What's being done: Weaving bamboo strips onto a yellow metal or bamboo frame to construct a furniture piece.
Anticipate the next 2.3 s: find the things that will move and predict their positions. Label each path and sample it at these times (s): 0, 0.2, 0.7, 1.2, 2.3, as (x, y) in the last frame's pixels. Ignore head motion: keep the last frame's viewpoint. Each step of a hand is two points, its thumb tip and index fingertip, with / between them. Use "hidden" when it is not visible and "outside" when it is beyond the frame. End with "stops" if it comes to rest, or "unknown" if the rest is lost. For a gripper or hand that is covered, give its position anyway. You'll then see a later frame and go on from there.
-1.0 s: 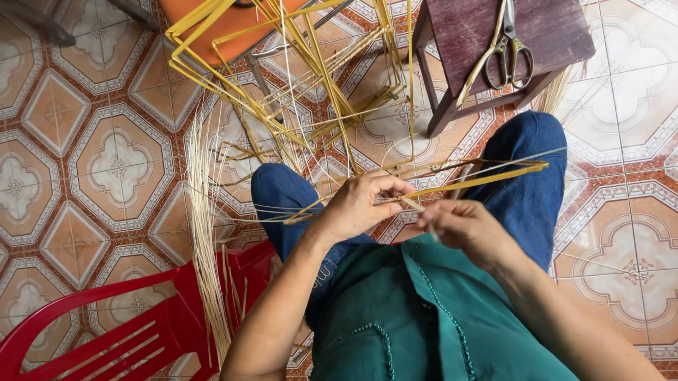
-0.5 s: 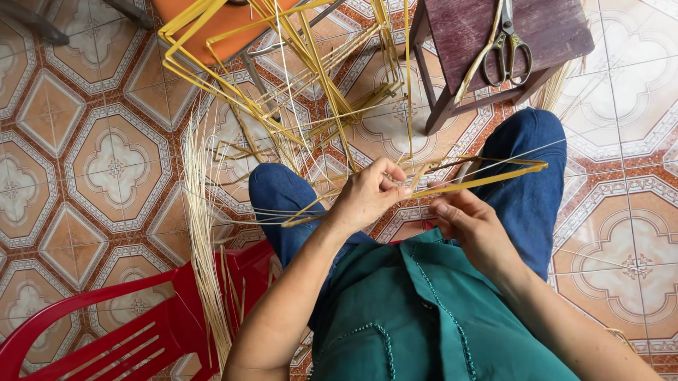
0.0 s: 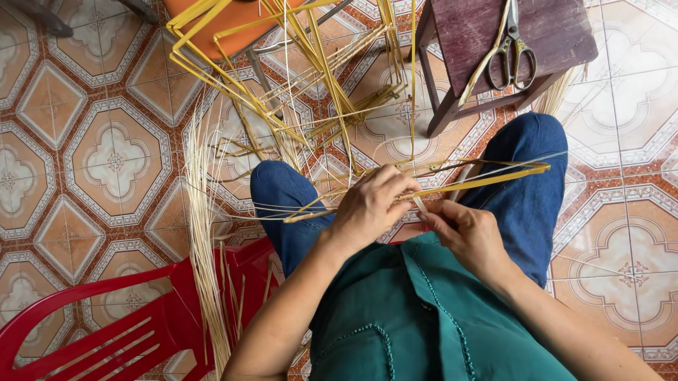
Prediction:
short pale bamboo binding strip: (421, 206) (423, 193) (423, 178) (426, 199) (425, 177)
left hand: (410, 203)/(413, 186) (416, 196)/(414, 187) (422, 182)/(412, 191) (408, 184)/(418, 178) (421, 189)/(416, 188)
right hand: (424, 215)/(424, 211) (439, 197)/(429, 201) (430, 194)/(427, 167) (434, 208)/(431, 212) (456, 189)/(450, 181)

